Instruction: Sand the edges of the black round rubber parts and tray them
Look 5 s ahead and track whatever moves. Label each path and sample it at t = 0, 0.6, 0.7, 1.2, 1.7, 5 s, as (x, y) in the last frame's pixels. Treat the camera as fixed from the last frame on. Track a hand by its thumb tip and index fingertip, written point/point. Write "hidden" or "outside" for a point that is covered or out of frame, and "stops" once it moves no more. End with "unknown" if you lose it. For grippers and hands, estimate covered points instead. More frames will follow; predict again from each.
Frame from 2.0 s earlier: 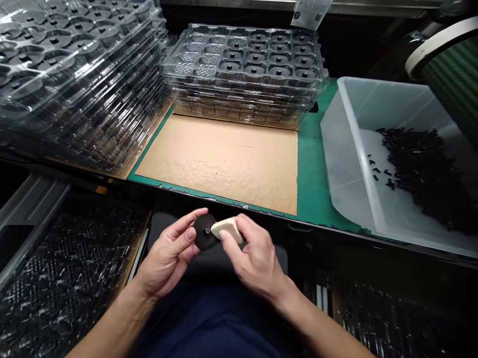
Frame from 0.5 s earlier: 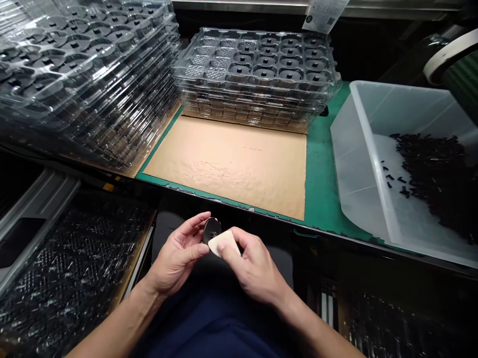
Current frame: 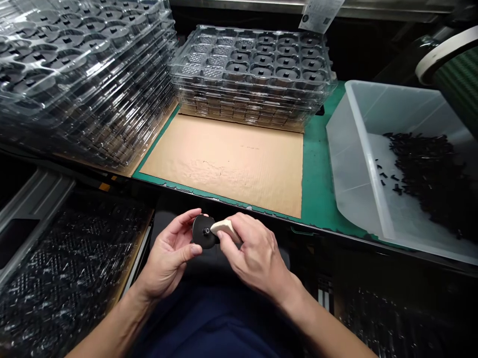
cream sanding block: (225, 230) (215, 243) (212, 247) (243, 246) (235, 259) (348, 277)
black round rubber part: (205, 232) (204, 259) (203, 262) (206, 237) (217, 244) hidden
left hand: (205, 244)/(199, 211) (197, 244)/(215, 241) (198, 243)/(212, 251) (207, 225)/(215, 216) (226, 250)/(225, 216) (251, 150)/(247, 151)
right hand: (226, 231)/(228, 240) (220, 245)/(217, 251) (218, 248)/(215, 254) (239, 225)/(233, 236) (232, 232)/(230, 253) (334, 275)/(328, 273)

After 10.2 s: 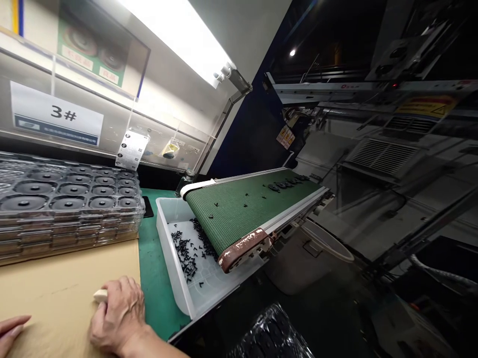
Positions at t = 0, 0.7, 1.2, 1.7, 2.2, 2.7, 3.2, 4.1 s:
cream sanding block: (101, 295) (101, 295) (100, 293) (99, 293) (97, 293) (96, 294) (100, 290) (107, 286)
right hand: (95, 315)/(103, 294) (99, 314)/(102, 293) (103, 298)/(94, 295) (100, 299)/(96, 292) (100, 299)/(95, 292) (101, 298)/(96, 291) (101, 297)/(98, 289) (103, 293)/(106, 286)

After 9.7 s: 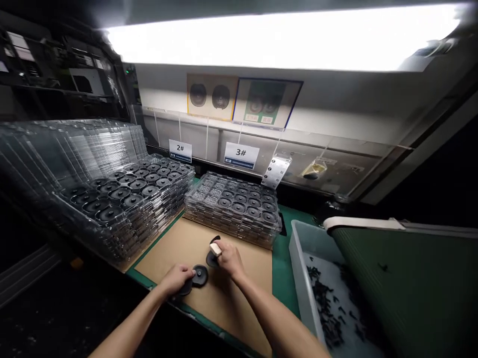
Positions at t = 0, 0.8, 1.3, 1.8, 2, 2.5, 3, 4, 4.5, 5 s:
cream sanding block: (215, 250) (223, 316) (211, 324) (231, 327) (222, 329) (200, 330) (202, 326) (209, 329) (207, 327) (203, 347)
black round rubber part: (184, 286) (185, 292) (191, 322) (175, 309) (178, 318) (180, 329) (180, 334) (180, 335) (179, 340) (179, 334)
black round rubber part: (216, 241) (224, 252) stops
left hand: (196, 272)/(193, 275) (190, 269)/(190, 271) (190, 326)/(197, 296) (177, 305)/(183, 286) (183, 319)/(184, 289) (186, 335)/(186, 294) (185, 336)/(189, 298) (181, 312)/(191, 301) (181, 310)/(192, 306) (182, 310)/(192, 301)
right hand: (210, 245)/(213, 247) (213, 306)/(211, 310) (199, 314)/(189, 331) (222, 323)/(221, 319) (216, 328)/(214, 318) (201, 336)/(190, 337) (206, 329)/(196, 326) (211, 335)/(204, 340) (207, 341)/(203, 357) (207, 340)/(201, 356)

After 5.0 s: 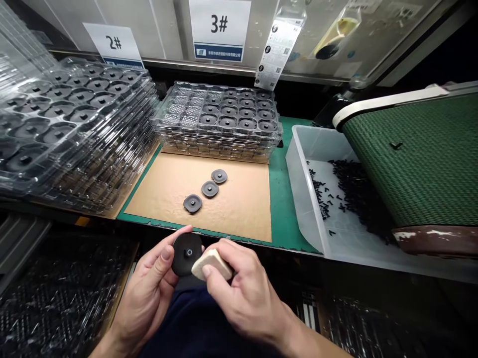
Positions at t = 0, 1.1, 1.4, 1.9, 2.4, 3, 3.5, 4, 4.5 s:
cream sanding block: (211, 265) (193, 260) (201, 252) (183, 277) (205, 239) (201, 250) (201, 249) (194, 261) (183, 279)
black round rubber part: (187, 254) (188, 273) (184, 240) (187, 286) (184, 244) (183, 254) (185, 260) (186, 275) (192, 292)
left hand: (176, 242)/(189, 229) (188, 246)/(206, 244) (178, 240)/(179, 219) (187, 248)/(198, 263) (179, 249)/(176, 226) (172, 244)/(184, 231) (175, 248)/(187, 236) (182, 253)/(189, 266) (192, 259)/(198, 268)
right hand: (214, 259)/(211, 272) (205, 255)/(191, 254) (199, 246)/(198, 256) (195, 264)/(180, 269) (201, 246)/(201, 254) (202, 255)/(205, 267) (202, 252)/(204, 261) (196, 260)/(192, 261) (188, 269)/(179, 274)

